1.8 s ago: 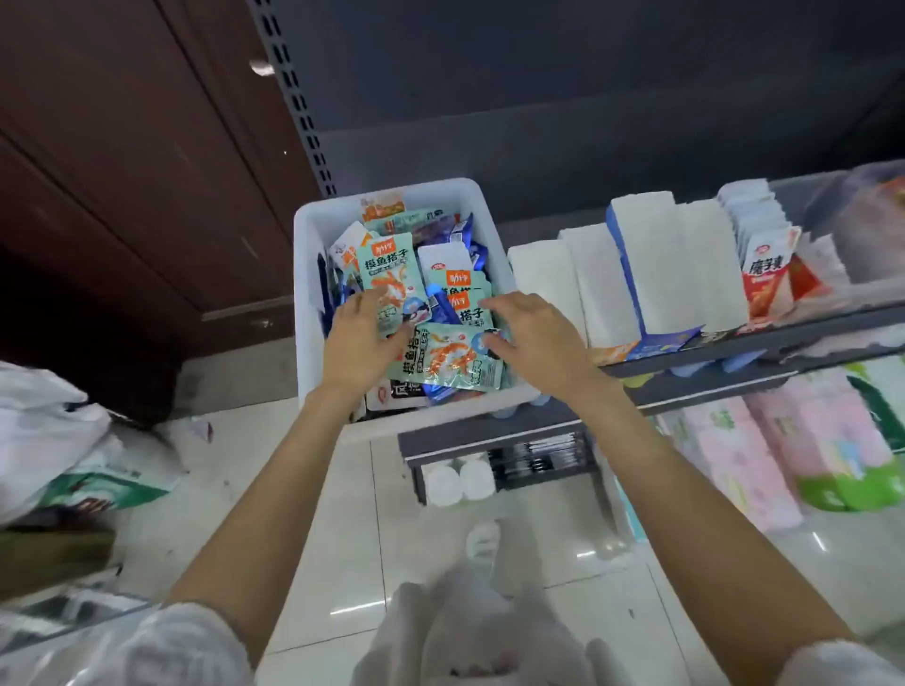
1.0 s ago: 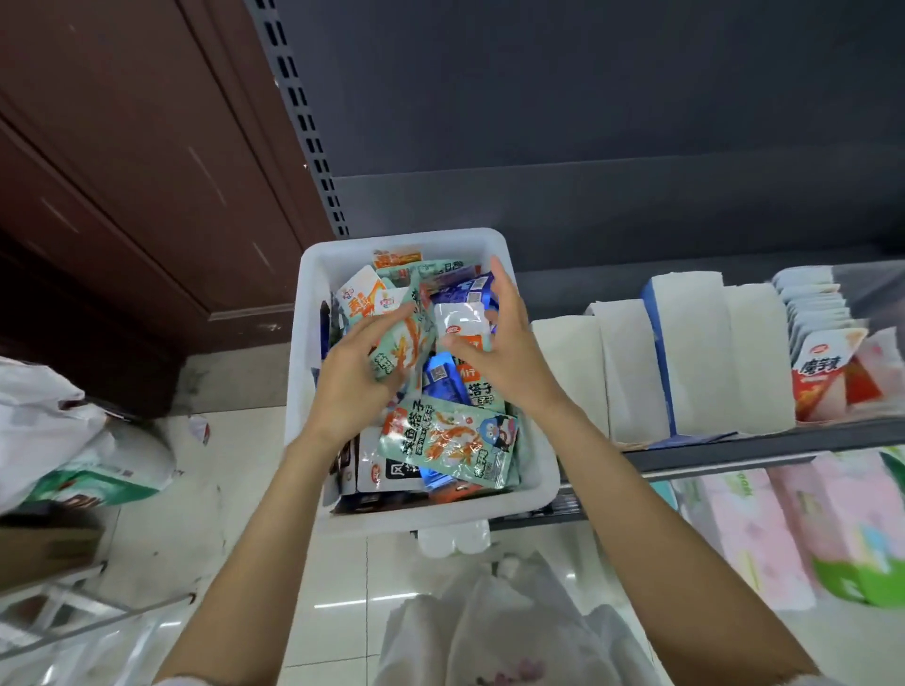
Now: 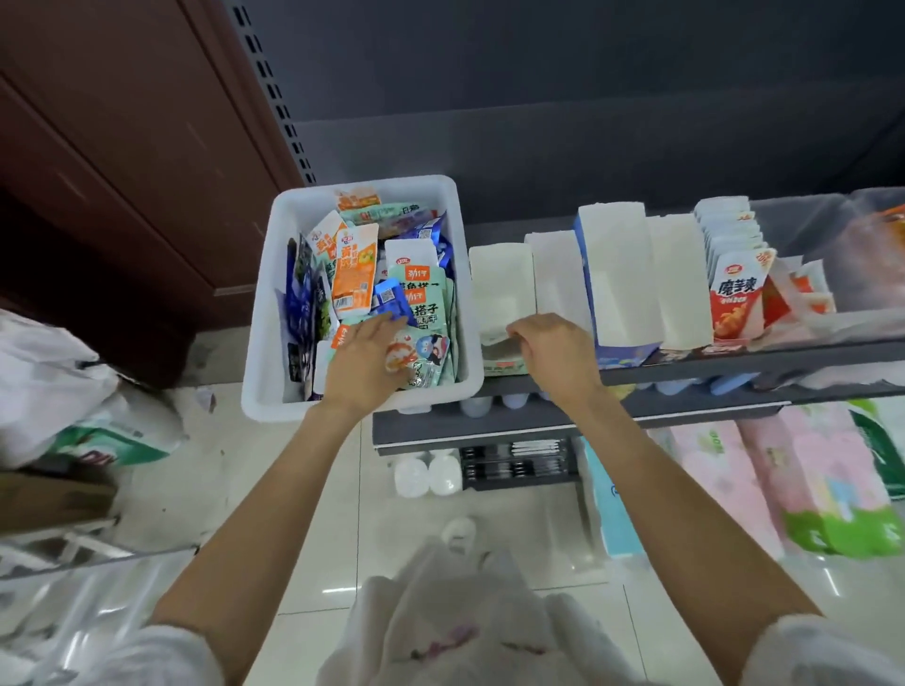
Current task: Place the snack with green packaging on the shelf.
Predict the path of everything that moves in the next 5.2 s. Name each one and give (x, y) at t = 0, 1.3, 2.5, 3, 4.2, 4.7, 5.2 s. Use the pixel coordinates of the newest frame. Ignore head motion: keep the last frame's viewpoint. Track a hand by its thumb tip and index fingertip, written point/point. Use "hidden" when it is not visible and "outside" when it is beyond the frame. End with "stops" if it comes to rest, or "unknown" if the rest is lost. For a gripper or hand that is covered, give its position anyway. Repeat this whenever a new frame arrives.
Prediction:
green snack packet: (503, 351) (487, 343) hidden hidden hidden hidden hidden
green snack packet: (413, 354) (430, 294) (504, 339) stops
blue snack packet: (392, 303) (392, 303) (392, 303) (387, 336) (688, 272) (628, 343) (630, 340)
left hand: (412, 369)/(404, 318) (407, 271)/(406, 240) (362, 326)/(364, 314) (380, 392)/(381, 314) (572, 304)/(573, 285) (597, 319)/(588, 266) (593, 309)/(589, 274)
right hand: (538, 357)/(520, 345) (450, 280)/(455, 276) (495, 320)/(484, 310) (386, 356)/(397, 311) (731, 280)/(746, 269) (659, 328)/(649, 321) (679, 313)/(661, 283)

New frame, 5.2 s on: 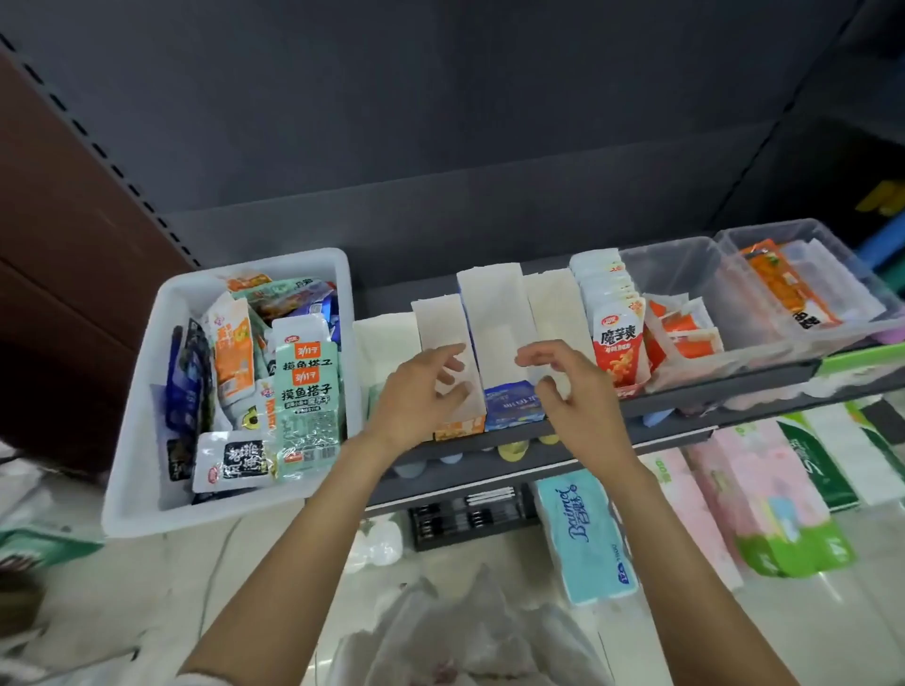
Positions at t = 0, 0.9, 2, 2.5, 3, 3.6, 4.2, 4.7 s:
green snack packet: (307, 419) (298, 385) (384, 369) (370, 407) (371, 409) (373, 411) hidden hidden
green snack packet: (307, 354) (307, 354) (307, 354) (317, 374) (295, 358) (418, 348) (383, 401) (392, 399)
green snack packet: hidden hidden hidden hidden hidden hidden (306, 385) (312, 363)
left hand: (469, 379)/(465, 343) (217, 416)/(215, 382) (367, 408)/(346, 349) (348, 415)/(339, 388) (232, 377)/(239, 350) (350, 335)/(359, 325) (284, 371)/(286, 348) (295, 343)/(292, 338)
right hand: (545, 380)/(521, 353) (267, 426)/(291, 370) (430, 377)/(421, 365) (398, 420)/(380, 395) (350, 394)/(343, 372) (437, 353)/(442, 349) (399, 399)/(377, 364) (315, 405)/(307, 370)

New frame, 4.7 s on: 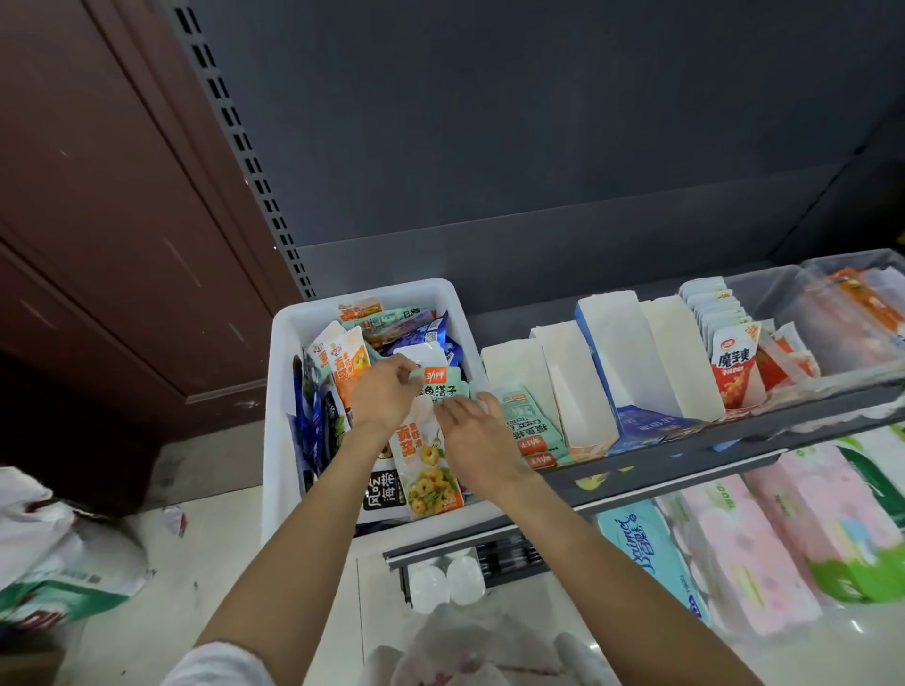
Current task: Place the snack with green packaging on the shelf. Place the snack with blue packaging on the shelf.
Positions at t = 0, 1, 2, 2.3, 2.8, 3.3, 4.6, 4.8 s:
green snack packet: (443, 390) (531, 426) (532, 438) (532, 438) hidden hidden hidden hidden
green snack packet: hidden (432, 391) (473, 355) (564, 362) (524, 423) (535, 427) stops
white and orange snack packet: (426, 460) (426, 460) (426, 460) (426, 460) (426, 460) (423, 458) (621, 399) (612, 407)
left hand: (421, 371)/(414, 367) (504, 423)/(487, 377) (468, 342)/(469, 335) (501, 384)/(485, 343) (515, 432)/(513, 426) (398, 445)/(384, 433) (594, 391)/(609, 387) (589, 402)/(597, 393)
right hand: (451, 432)/(437, 397) (560, 416)/(539, 397) (468, 365)/(463, 322) (588, 357)/(592, 347) (546, 439)/(531, 412) (438, 432)/(429, 403) (670, 417)/(649, 399) (657, 423)/(635, 401)

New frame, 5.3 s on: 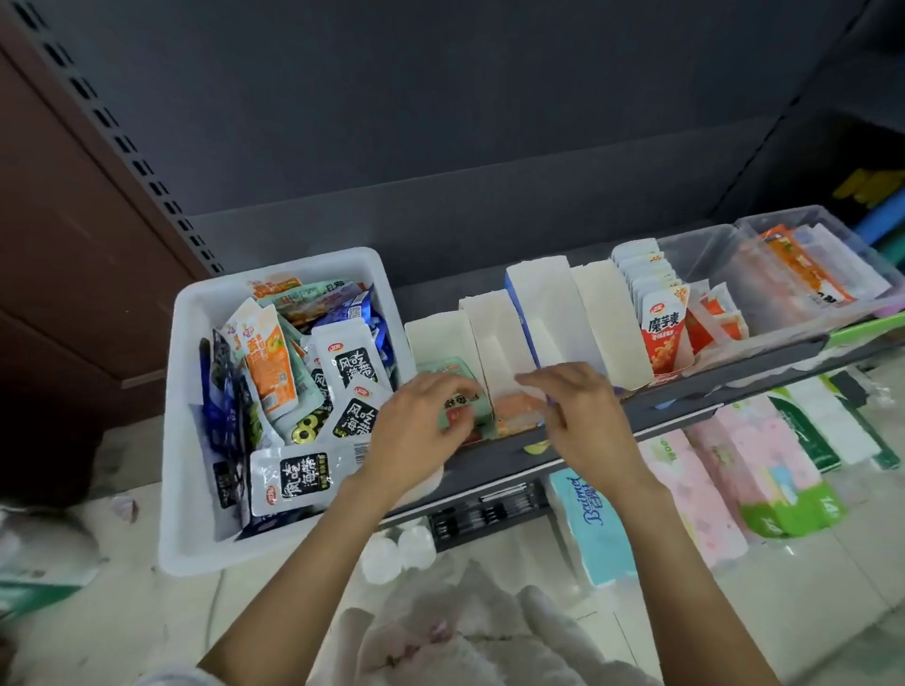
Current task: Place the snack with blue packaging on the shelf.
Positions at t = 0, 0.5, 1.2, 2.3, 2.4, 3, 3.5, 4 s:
white seaweed snack packet: (311, 474) (303, 477) (332, 393) (721, 354) (722, 350) (630, 383) (635, 384) (640, 386)
white seaweed snack packet: (355, 416) (355, 416) (355, 416) (355, 416) (355, 416) (355, 416) (355, 416) (345, 435)
left hand: (468, 405)/(478, 389) (277, 477)/(278, 445) (298, 406)/(297, 385) (590, 369)/(584, 340) (620, 399)/(606, 363) (597, 395)/(605, 383) (487, 388)/(488, 387) (345, 452)/(322, 408)
right hand: (555, 404)/(520, 379) (320, 501)/(303, 438) (354, 397)/(334, 383) (753, 371)/(748, 364) (767, 358)/(751, 359) (655, 397)/(633, 380) (604, 371)/(584, 361) (350, 431)/(342, 393)

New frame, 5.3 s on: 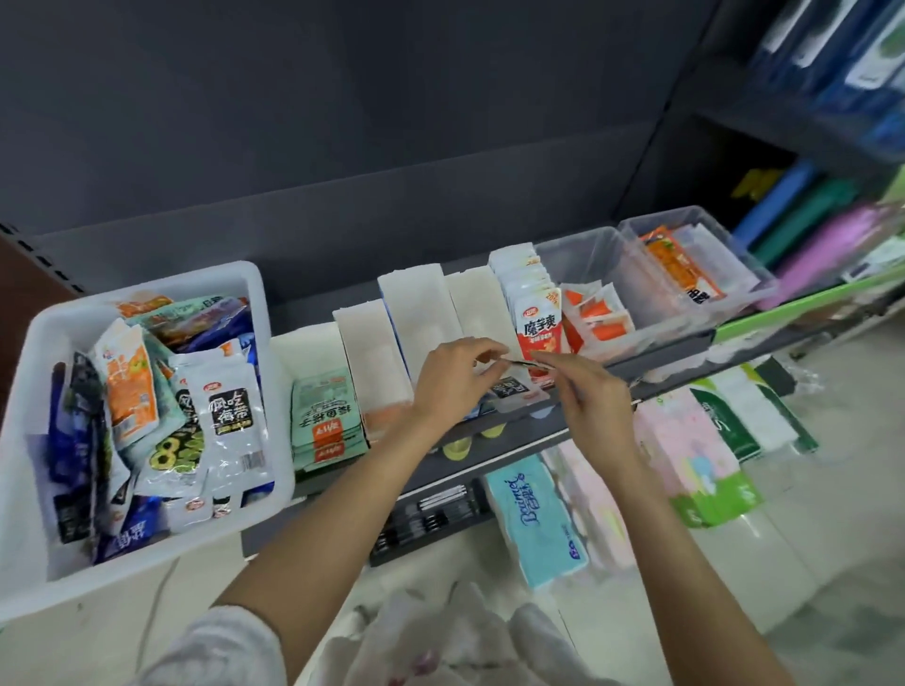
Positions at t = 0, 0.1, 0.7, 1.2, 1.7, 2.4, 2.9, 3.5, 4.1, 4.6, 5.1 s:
white seaweed snack packet: (520, 364) (512, 365) (504, 385) (504, 385) (504, 385) (504, 385) (504, 385) hidden hidden hidden hidden
white seaweed snack packet: (232, 421) (232, 421) (232, 421) (232, 421) (216, 398) (320, 362) (525, 344) (496, 379) (496, 391) stops
white seaweed snack packet: hidden hidden hidden hidden hidden (230, 421) (230, 421) (230, 421) (225, 413) (203, 417) (331, 367)
left hand: (505, 359)/(507, 348) (503, 365)/(502, 351) (465, 382)/(469, 357) (170, 465)/(169, 442) (184, 452)/(191, 431) (289, 371)/(296, 348) (505, 345)/(510, 338) (482, 381)/(492, 361) (214, 437)/(192, 420) (210, 439)/(208, 402) (298, 387)/(303, 369)
right hand: (559, 374)/(535, 353) (550, 369)/(533, 352) (529, 361)/(504, 344) (230, 440)/(209, 436) (215, 436)/(216, 394) (357, 352)/(364, 338) (577, 343)/(562, 326) (535, 384)/(513, 368) (228, 438)/(218, 410) (183, 396)/(210, 377) (351, 353)/(350, 333)

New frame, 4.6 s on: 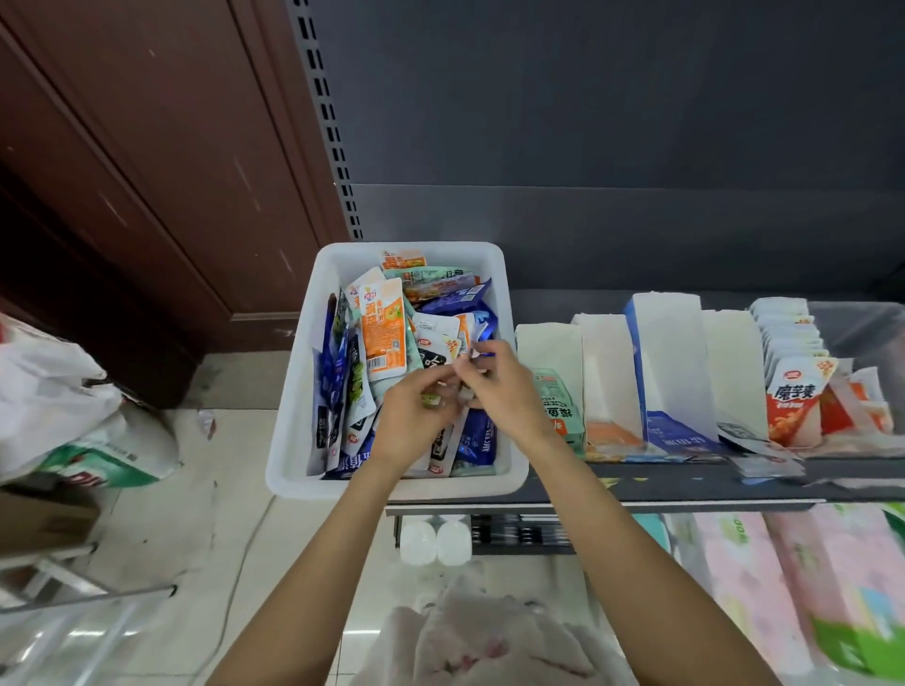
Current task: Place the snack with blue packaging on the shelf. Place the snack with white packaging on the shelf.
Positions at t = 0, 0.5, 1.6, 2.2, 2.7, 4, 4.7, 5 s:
white seaweed snack packet: (450, 379) (624, 377) (749, 443) (749, 443) (749, 443) (749, 443) hidden hidden
white seaweed snack packet: (433, 354) (433, 354) (433, 354) (420, 373) (457, 355) (785, 427) (750, 437) (750, 437)
left hand: (458, 402)/(465, 368) (595, 387)/(602, 372) (596, 370)/(610, 359) (388, 408)/(368, 363) (412, 370)/(405, 343) (738, 411)/(748, 407) (564, 377)/(580, 354) (383, 393)/(385, 361)
right hand: (456, 357)/(470, 345) (666, 372)/(673, 352) (762, 411)/(734, 384) (412, 395)/(448, 377) (461, 374)/(487, 347) (854, 448)/(854, 438) (657, 399)/(638, 372) (470, 401)/(465, 391)

